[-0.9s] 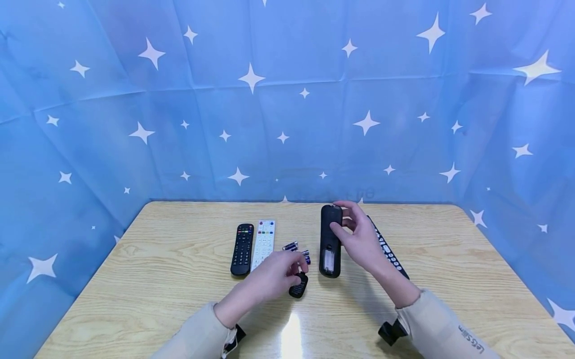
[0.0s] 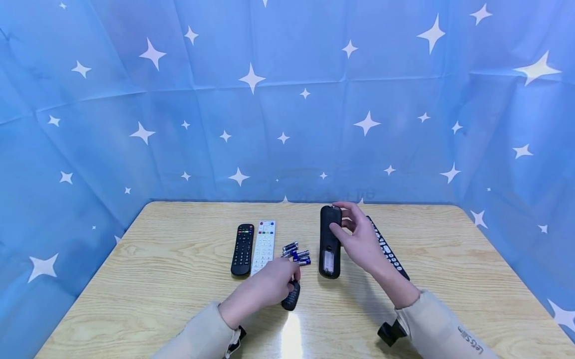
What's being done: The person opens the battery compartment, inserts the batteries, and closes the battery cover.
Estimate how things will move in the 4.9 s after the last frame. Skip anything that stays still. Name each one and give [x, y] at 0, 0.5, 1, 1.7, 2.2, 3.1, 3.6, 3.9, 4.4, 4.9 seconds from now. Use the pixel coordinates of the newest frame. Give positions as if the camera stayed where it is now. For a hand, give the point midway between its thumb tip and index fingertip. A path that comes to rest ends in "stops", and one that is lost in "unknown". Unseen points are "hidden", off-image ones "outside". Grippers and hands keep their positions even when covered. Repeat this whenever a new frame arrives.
left hand: [301, 287] [301, 288] [305, 274] [312, 267] [309, 273] [316, 270] [314, 262] [312, 259] [310, 257] [315, 257]

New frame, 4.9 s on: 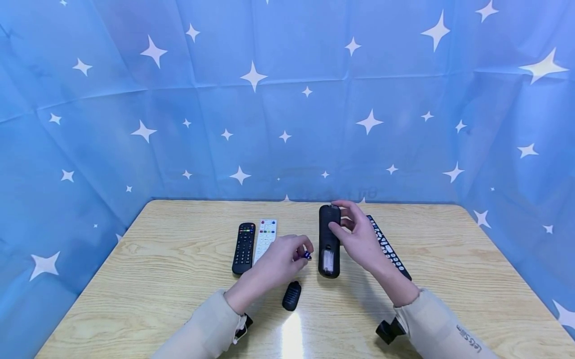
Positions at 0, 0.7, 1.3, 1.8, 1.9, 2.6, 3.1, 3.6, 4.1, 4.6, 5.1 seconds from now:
blue battery: [307, 256] [311, 254] [317, 253] [319, 255] [319, 255] [319, 260] [317, 262] stops
left hand: [317, 257] [325, 256] [329, 255] [330, 256] [330, 257] [326, 245] [325, 243] [326, 244] [325, 246] stops

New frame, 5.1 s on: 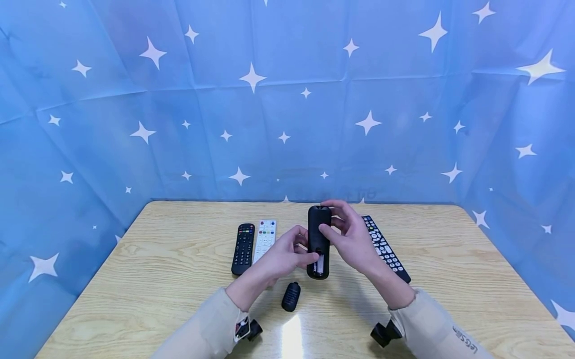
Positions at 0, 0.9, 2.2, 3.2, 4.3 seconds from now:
left hand: [323, 250] [323, 250] [310, 266] [313, 270] [308, 264]

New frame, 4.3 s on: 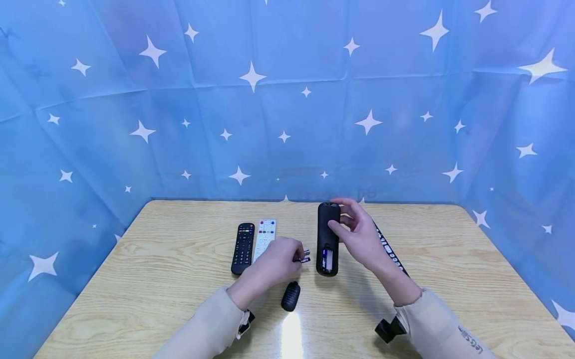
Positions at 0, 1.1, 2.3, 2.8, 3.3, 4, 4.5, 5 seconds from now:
blue battery: [303, 260] [306, 255] [316, 259] stops
left hand: [308, 264] [313, 258] [324, 264] [328, 265] [328, 262] [326, 255] stops

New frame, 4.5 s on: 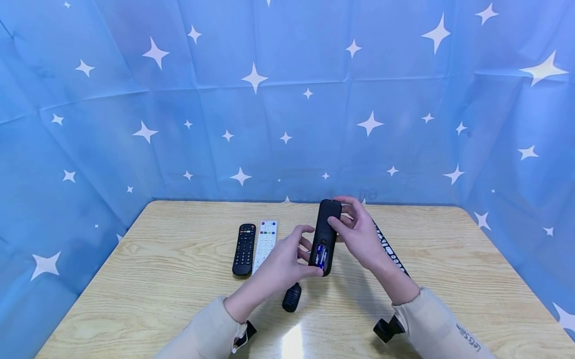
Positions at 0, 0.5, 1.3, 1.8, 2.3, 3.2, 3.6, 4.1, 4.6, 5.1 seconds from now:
left hand: [327, 251] [327, 252] [326, 251] [327, 250] [326, 250] [311, 274] [306, 288] [304, 294] [305, 291] [307, 287]

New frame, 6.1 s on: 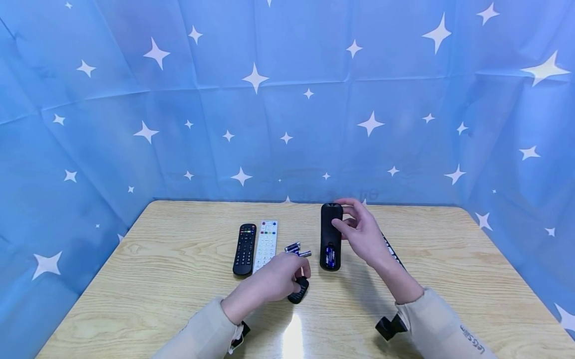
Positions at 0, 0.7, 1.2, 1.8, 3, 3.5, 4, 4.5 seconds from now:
black battery cover: [299, 290] [306, 286] [316, 271] [321, 265] [321, 267] [319, 266] [318, 265] hidden
left hand: [310, 285] [317, 281] [326, 267] [329, 258] [329, 261] [327, 255] [322, 247] unknown

